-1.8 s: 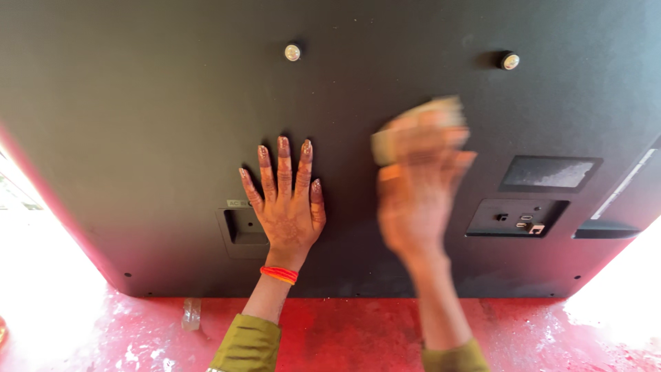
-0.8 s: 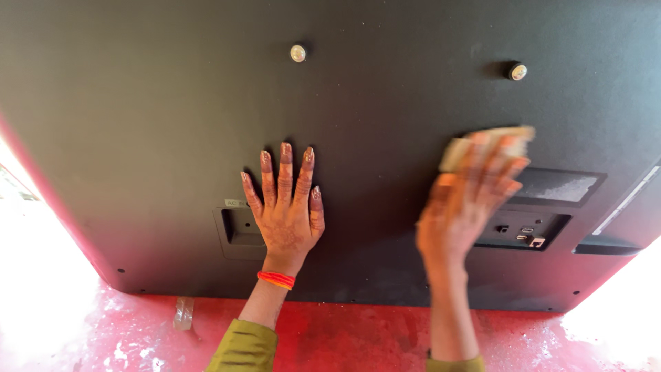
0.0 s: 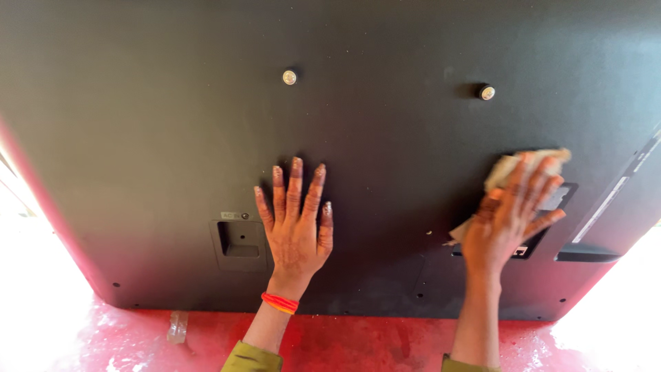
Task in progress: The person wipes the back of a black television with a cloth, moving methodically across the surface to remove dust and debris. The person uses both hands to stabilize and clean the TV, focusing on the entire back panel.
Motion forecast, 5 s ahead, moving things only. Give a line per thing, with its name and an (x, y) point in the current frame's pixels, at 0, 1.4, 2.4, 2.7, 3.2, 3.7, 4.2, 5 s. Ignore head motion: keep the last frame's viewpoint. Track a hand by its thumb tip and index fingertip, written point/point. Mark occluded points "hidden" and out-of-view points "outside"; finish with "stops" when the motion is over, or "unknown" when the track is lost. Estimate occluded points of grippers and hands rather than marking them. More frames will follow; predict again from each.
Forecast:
beige cleaning cloth: (513, 186) (523, 203) (378, 191) (405, 177) (420, 182) (369, 199) (409, 124) (275, 172)
left hand: (326, 202)/(319, 167) (344, 211)/(330, 173) (343, 214)/(330, 175) (344, 216)/(331, 177) (343, 217)/(332, 178) (370, 227)/(356, 189) (411, 164)/(411, 121) (298, 194)/(271, 163)
right hand: (500, 185)/(525, 155) (517, 200)/(552, 179) (364, 214)/(370, 173) (393, 201)/(405, 162) (413, 216)/(444, 161) (426, 197)/(458, 159) (434, 191)/(457, 157) (434, 191)/(457, 160)

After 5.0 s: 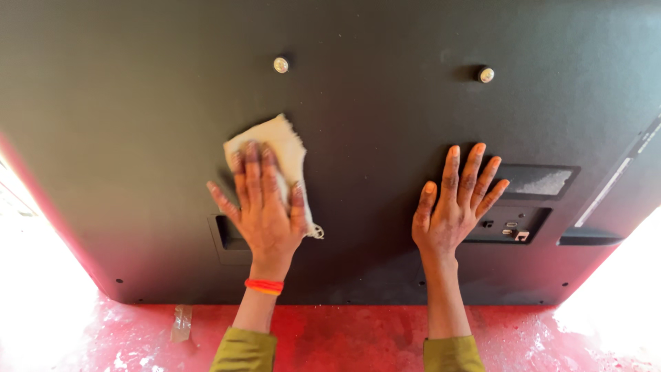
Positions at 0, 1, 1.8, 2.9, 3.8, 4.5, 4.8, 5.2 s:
beige cleaning cloth: (271, 165) (358, 169) (304, 150) (405, 187) (421, 148) (408, 107) (433, 108) (473, 60)
left hand: (294, 187)/(266, 157) (360, 197)/(365, 159) (327, 173)/(309, 128) (397, 219)/(418, 178) (419, 178)/(439, 128) (417, 140)/(425, 81) (438, 139)/(455, 82) (476, 96)/(510, 33)
right hand: (432, 181)/(456, 148) (433, 182)/(456, 150) (437, 185)/(457, 152) (442, 190)/(462, 154) stops

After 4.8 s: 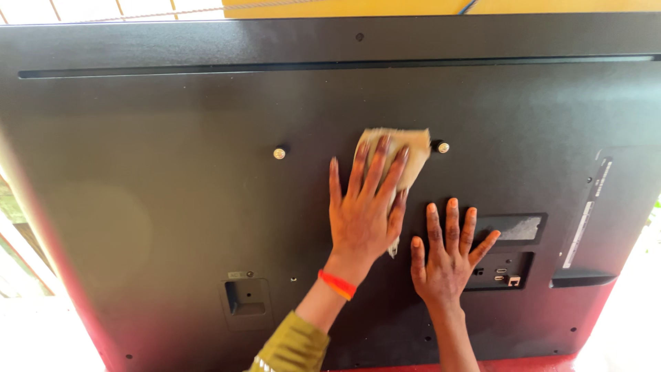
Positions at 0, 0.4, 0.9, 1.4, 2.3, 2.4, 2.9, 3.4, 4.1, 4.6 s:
beige cleaning cloth: (393, 168) (414, 133) (320, 201) (347, 188) (376, 189) (340, 190) (251, 197) (341, 178) (347, 265) (255, 237)
left hand: (401, 192)/(404, 149) (422, 158)/(435, 114) (339, 215)/(318, 182) (362, 210)/(352, 168) (378, 212)/(382, 171) (349, 209)/(343, 169) (278, 204)/(245, 172) (354, 201)/(347, 159) (357, 283)/(356, 249) (280, 241)/(252, 211)
right hand: (417, 234)/(431, 205) (416, 235)/(430, 206) (416, 236)/(430, 205) (416, 235)/(429, 204) (414, 234)/(430, 205) (414, 235)/(428, 205) (411, 233)/(427, 203) (400, 234)/(418, 204) stops

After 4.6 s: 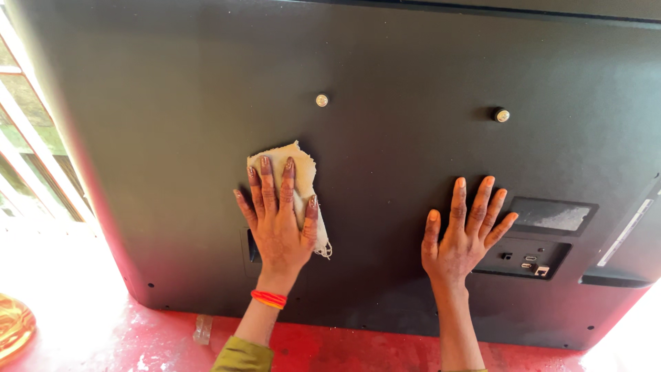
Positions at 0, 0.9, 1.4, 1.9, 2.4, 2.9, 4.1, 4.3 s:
beige cleaning cloth: (287, 189) (459, 173) (444, 199) (456, 204) (430, 145) (374, 266) (324, 167) (312, 181)
left hand: (312, 197)/(287, 161) (443, 205)/(471, 165) (360, 195)/(357, 155) (324, 182)/(314, 147) (322, 185)/(314, 151) (322, 193)/(315, 155) (247, 208)/(272, 153) (249, 213)/(265, 158)
right hand: (436, 210)/(461, 180) (466, 231)/(498, 194) (411, 214)/(446, 181) (427, 208)/(450, 196) (396, 165)/(416, 124) (369, 287)/(336, 270) (317, 201)/(301, 167) (300, 216)/(293, 187)

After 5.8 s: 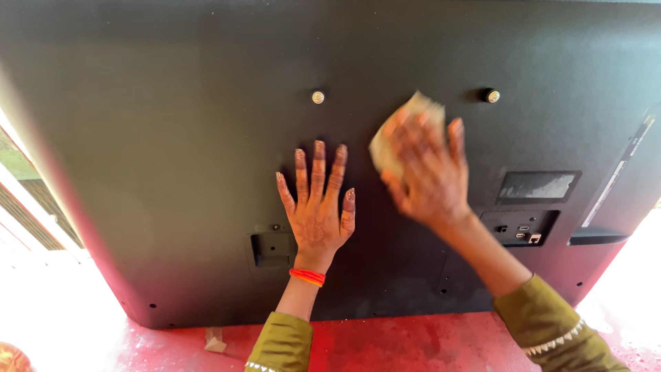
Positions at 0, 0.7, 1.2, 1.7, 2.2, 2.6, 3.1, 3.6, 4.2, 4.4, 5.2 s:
beige cleaning cloth: (408, 139) (393, 227) (455, 133) (475, 202) (389, 228) (436, 227) (380, 216) (404, 230) (331, 262) (336, 288) (363, 287)
left hand: (350, 187)/(343, 150) (353, 187)/(353, 152) (353, 187)/(353, 153) (344, 218)/(348, 188) (339, 229)/(345, 203) (338, 230)/(345, 205) (336, 231)/(343, 204) (310, 257)/(313, 230) (301, 276)/(298, 242) (301, 277)/(297, 242) (343, 260)/(345, 231)
right hand: (388, 173)/(395, 130) (386, 254)/(367, 228) (420, 154)/(447, 110) (449, 215)/(473, 182) (373, 251)/(374, 216) (417, 249)/(423, 217) (363, 238)/(367, 206) (383, 247)/(398, 214) (324, 285)/(310, 257) (335, 306)/(311, 288) (362, 308)/(343, 284)

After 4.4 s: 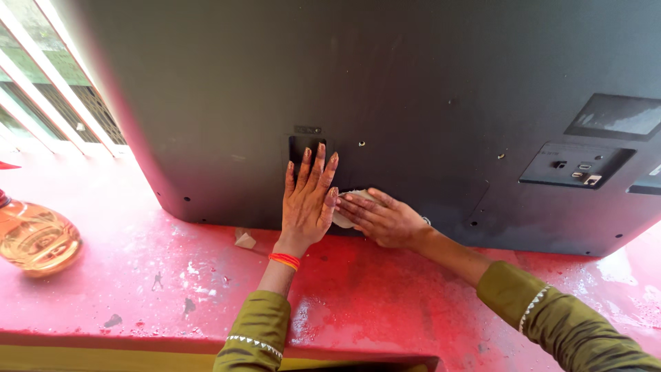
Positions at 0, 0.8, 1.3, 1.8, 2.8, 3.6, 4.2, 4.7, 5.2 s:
beige cleaning cloth: (364, 209) (389, 213) (459, 152) (439, 206) (424, 179) (503, 165) (492, 98) (563, 76) (653, 81)
left hand: (334, 189)/(333, 154) (378, 178)/(384, 147) (403, 163)/(414, 135) (399, 165)/(411, 137) (396, 167)/(407, 138) (439, 99)/(451, 56) (450, 89)/(464, 43) stops
right hand: (360, 227)/(339, 206) (385, 232)/(370, 208) (439, 174)/(453, 141) (429, 225)/(418, 200) (409, 199)/(407, 166) (476, 177)/(524, 149) (464, 118)/(504, 76) (536, 94)/(585, 49) (619, 88)/outside

